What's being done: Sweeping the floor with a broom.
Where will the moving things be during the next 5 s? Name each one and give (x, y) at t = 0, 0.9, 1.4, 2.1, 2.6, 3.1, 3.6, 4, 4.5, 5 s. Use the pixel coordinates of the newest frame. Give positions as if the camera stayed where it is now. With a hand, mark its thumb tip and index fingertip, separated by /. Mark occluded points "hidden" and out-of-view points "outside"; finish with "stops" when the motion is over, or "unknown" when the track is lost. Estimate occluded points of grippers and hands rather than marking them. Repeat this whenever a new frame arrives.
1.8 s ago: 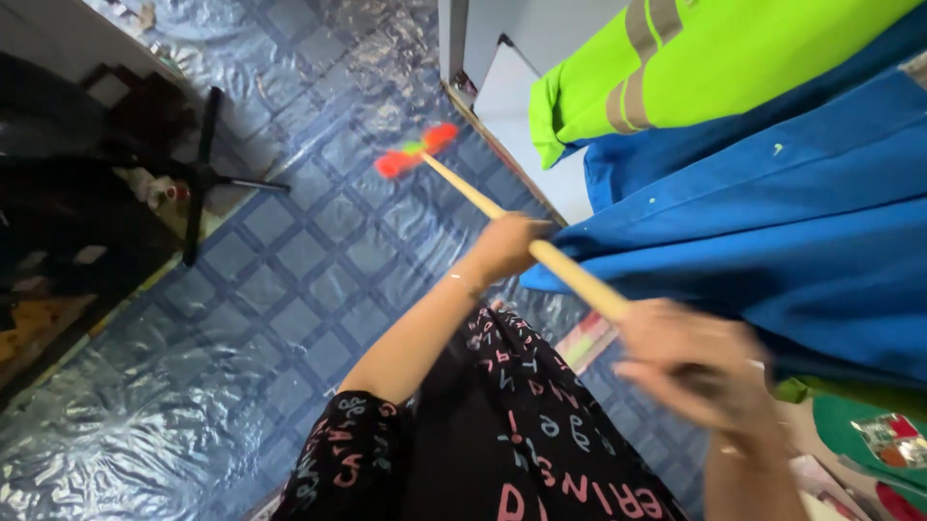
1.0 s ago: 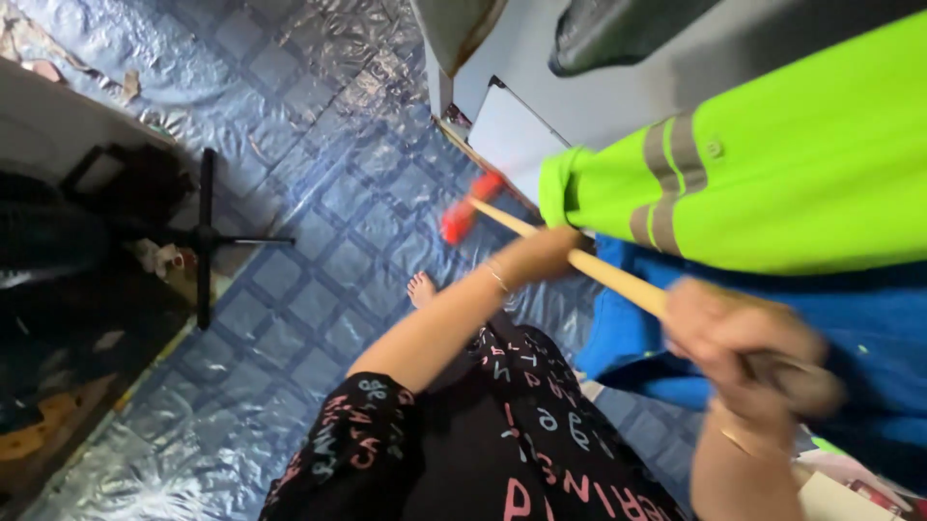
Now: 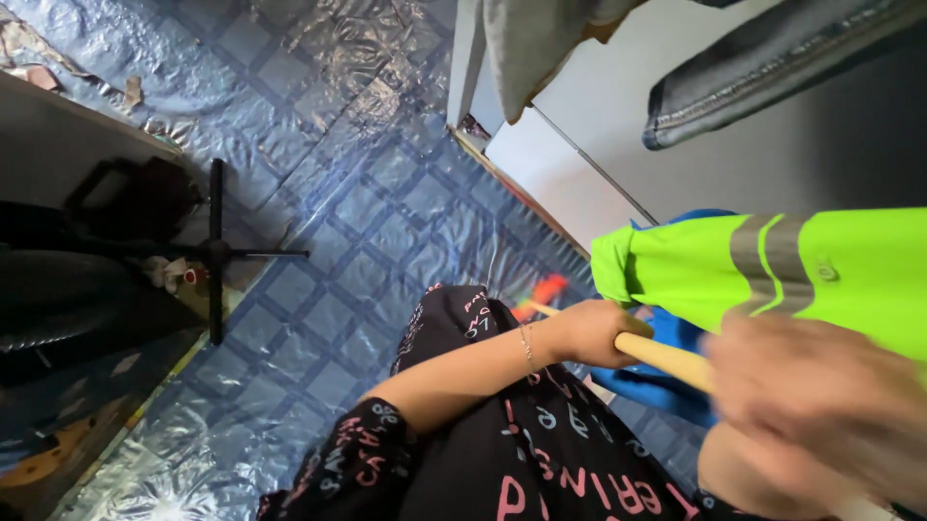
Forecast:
broom with wooden handle and red head: (608, 337) (420, 207) (376, 314) (271, 147) (341, 261) (255, 116) (162, 72) (119, 46) (74, 11) outside
left hand: (641, 359)/(636, 349) (472, 213)/(466, 205) (431, 287)/(426, 284) (339, 139)/(332, 160) (394, 245)/(386, 249) (315, 112)/(307, 127) (261, 70)/(258, 92) (219, 61)/(212, 80) (242, 34)/(237, 73) (205, 29)/(198, 45)
right hand: (735, 419)/(764, 414) (602, 285)/(611, 272) (383, 196)/(417, 210) (305, 266)/(325, 206) (298, 137)/(328, 129) (280, 240)/(282, 205) outside (89, 127)/(101, 95) outside (3, 58)/(10, 13)

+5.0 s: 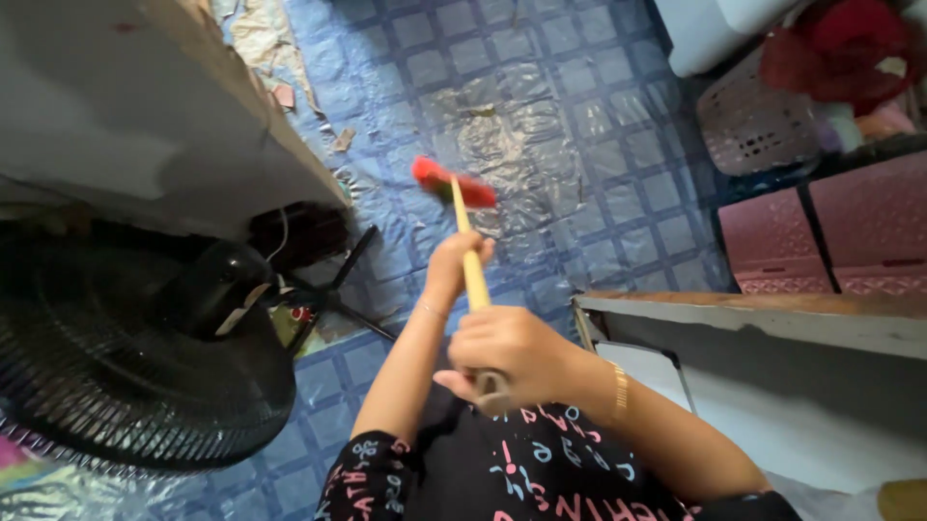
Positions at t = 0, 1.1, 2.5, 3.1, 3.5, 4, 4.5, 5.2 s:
broom with wooden handle and red head: (469, 252) (564, 188) (568, 33) (653, 56) outside outside outside outside
left hand: (493, 244)/(479, 251) (571, 202)/(553, 212) (578, 88)/(568, 85) (658, 144)/(664, 138) (571, 13)/(563, 9) (593, 46)/(573, 43) outside outside
right hand: (448, 384)/(484, 376) (587, 281)/(627, 284) (607, 73)/(623, 71) outside outside outside outside outside

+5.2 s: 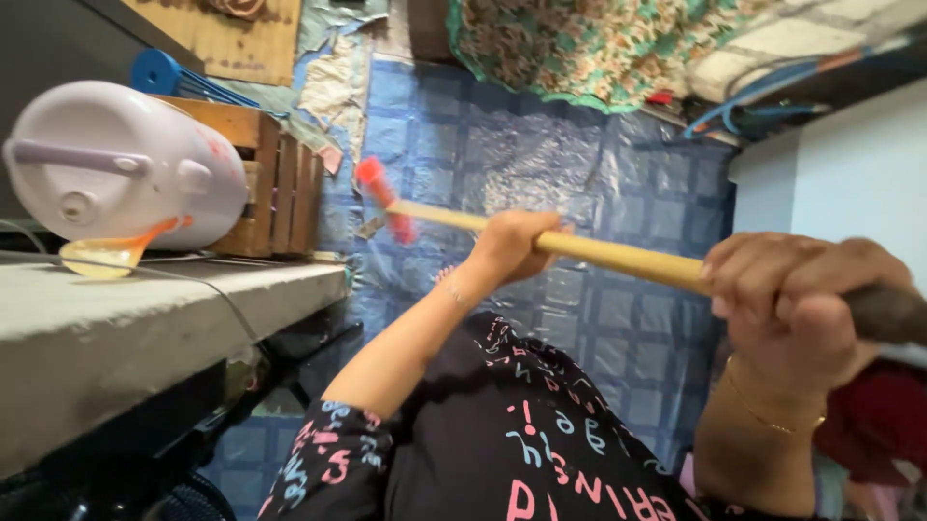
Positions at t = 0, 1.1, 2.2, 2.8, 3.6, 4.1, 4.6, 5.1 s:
broom with wooden handle and red head: (524, 236) (512, 93) (598, 155) (632, 225) (593, 249) (552, 195) (567, 265) (561, 313)
left hand: (562, 234)/(551, 237) (549, 125)/(533, 127) (606, 200)/(604, 193) (624, 274)/(633, 275) (629, 286)/(599, 286) (573, 203)/(554, 204) (598, 231)/(577, 246) (585, 277)/(582, 277)
right hand: (798, 288)/(776, 298) (682, 142)/(669, 170) (611, 279)/(675, 284) (778, 304)/(797, 331) (748, 315)/(785, 337) (527, 292)/(566, 292) (895, 378)/(854, 345) (741, 328)/(795, 332)

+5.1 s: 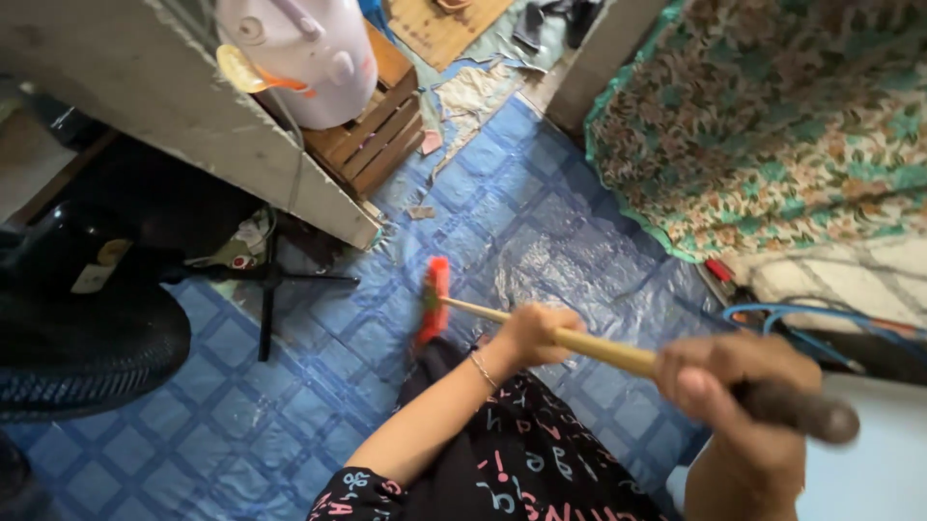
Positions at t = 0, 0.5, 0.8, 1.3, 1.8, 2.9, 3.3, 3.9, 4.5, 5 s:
broom with wooden handle and red head: (543, 331) (500, 342) (432, 390) outside (383, 450) outside outside outside outside outside
left hand: (574, 335)/(572, 334) (541, 333)/(527, 329) (504, 347)/(487, 356) (330, 464)/(321, 473) (440, 406)/(439, 410) outside (162, 516)/outside (1, 482)/(14, 494) (117, 497)/(112, 499) outside
right hand: (690, 383)/(730, 417) (440, 477)/(456, 461) outside outside outside outside outside outside outside outside

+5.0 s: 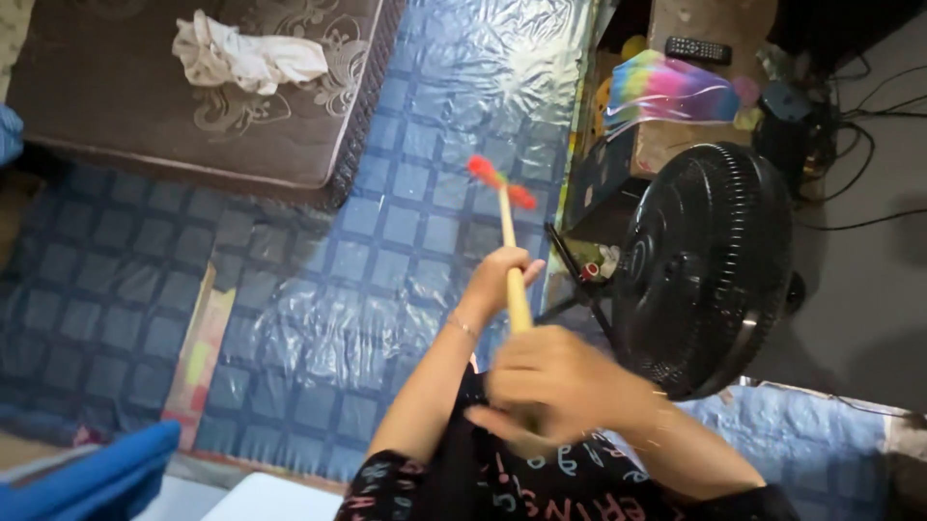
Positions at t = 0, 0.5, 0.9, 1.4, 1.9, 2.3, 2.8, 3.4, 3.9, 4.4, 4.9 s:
broom with wooden handle and red head: (514, 269) (452, 295) (451, 246) (506, 85) (470, 126) (490, 98) outside (460, 45) outside outside outside
left hand: (541, 265)/(521, 272) (488, 306)/(484, 304) (486, 260)/(483, 261) (530, 122)/(515, 130) (485, 171)/(481, 172) (501, 150)/(500, 153) (551, 6)/(536, 16) (472, 97)/(468, 102) outside outside (532, 38)/(530, 40)
right hand: (480, 412)/(522, 407) (496, 272)/(527, 287) (531, 138)/(556, 162) (445, 117)/(476, 103) (521, 1)/(545, 23) outside outside outside outside outside outside

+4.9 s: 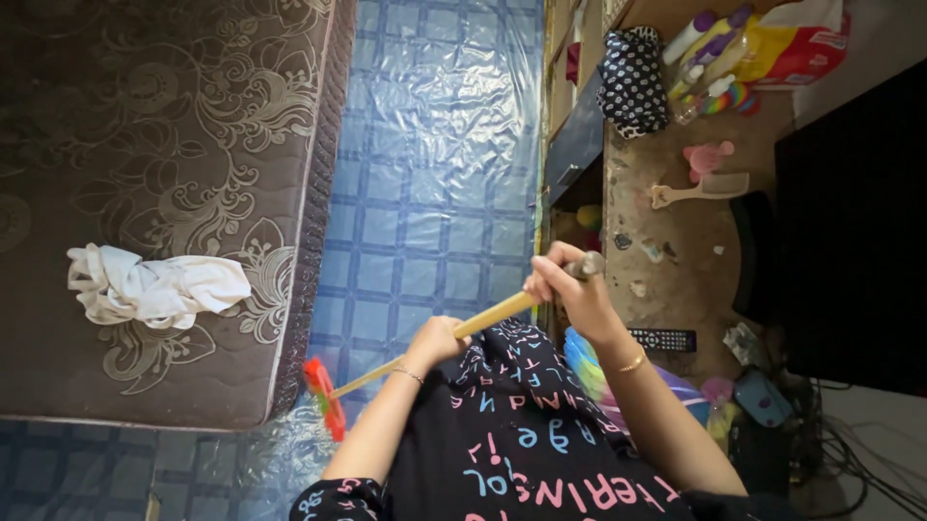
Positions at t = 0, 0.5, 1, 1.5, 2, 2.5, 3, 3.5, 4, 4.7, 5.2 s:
broom with wooden handle and red head: (449, 336) (512, 258) (466, 273) (462, 274) (471, 108) (411, 165) (452, 81) outside (469, 68) outside (472, 21)
left hand: (470, 336)/(468, 331) (551, 258)/(531, 267) (498, 287)/(489, 281) (489, 289)/(482, 291) (515, 133)/(497, 145) (454, 194)/(449, 198) (487, 127)/(479, 130) (546, 13)/(532, 28) (481, 113)/(478, 119) outside (493, 78)/(489, 82)
right hand: (538, 259)/(552, 278) (516, 366)/(571, 355) (545, 227)/(584, 249) (553, 163)/(565, 181) (415, 155)/(457, 141) (444, 45)/(463, 61) outside outside outside outside outside

